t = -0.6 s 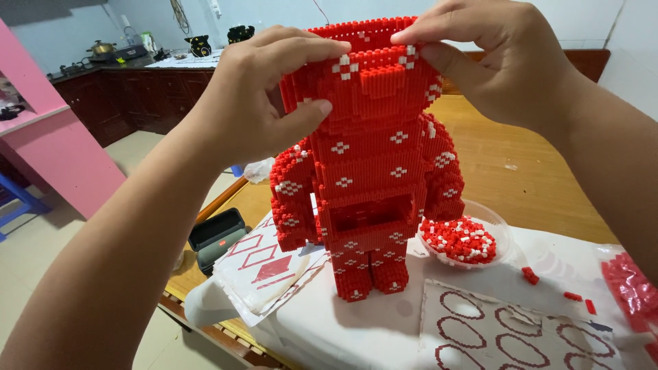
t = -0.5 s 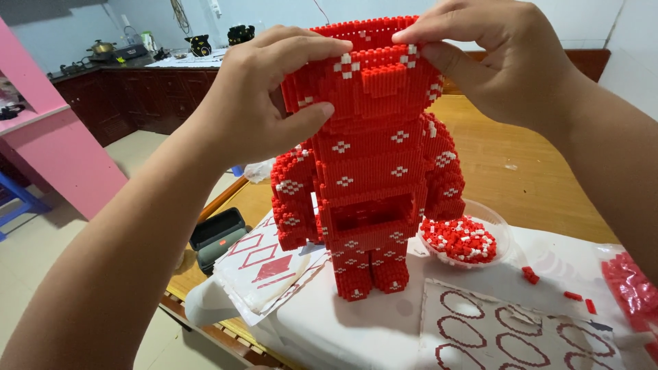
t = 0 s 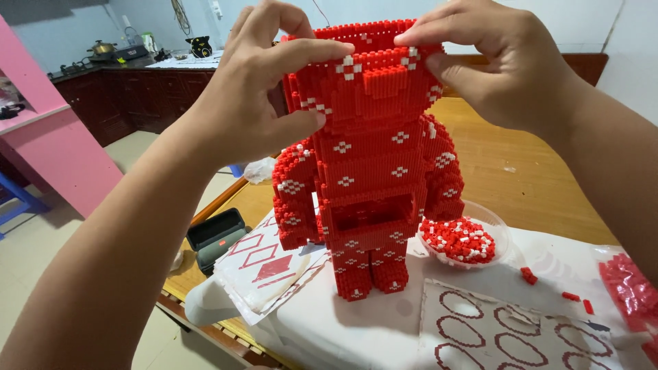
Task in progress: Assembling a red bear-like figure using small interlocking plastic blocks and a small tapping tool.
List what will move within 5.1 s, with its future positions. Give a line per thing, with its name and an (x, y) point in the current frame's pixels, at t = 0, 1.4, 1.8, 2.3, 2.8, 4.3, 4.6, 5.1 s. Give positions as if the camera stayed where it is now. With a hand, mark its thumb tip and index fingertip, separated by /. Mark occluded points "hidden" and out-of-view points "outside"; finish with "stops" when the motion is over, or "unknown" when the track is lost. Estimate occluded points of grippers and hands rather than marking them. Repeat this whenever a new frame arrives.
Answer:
left hand: (315, 114)/(347, 52) (291, 113)/(318, 49) (299, 111)/(299, 24) (293, 115)/(291, 35) (291, 120)/(281, 35) (192, 60)/(231, 24) (188, 55)/(245, 18) (238, 54)/(289, 37)
right hand: (435, 58)/(403, 43) (454, 80)/(421, 41) (451, 84)/(425, 32) (448, 84)/(429, 32) (450, 93)/(431, 25) (486, 82)/(471, 3) (465, 95)/(452, 6) (480, 77)/(422, 26)

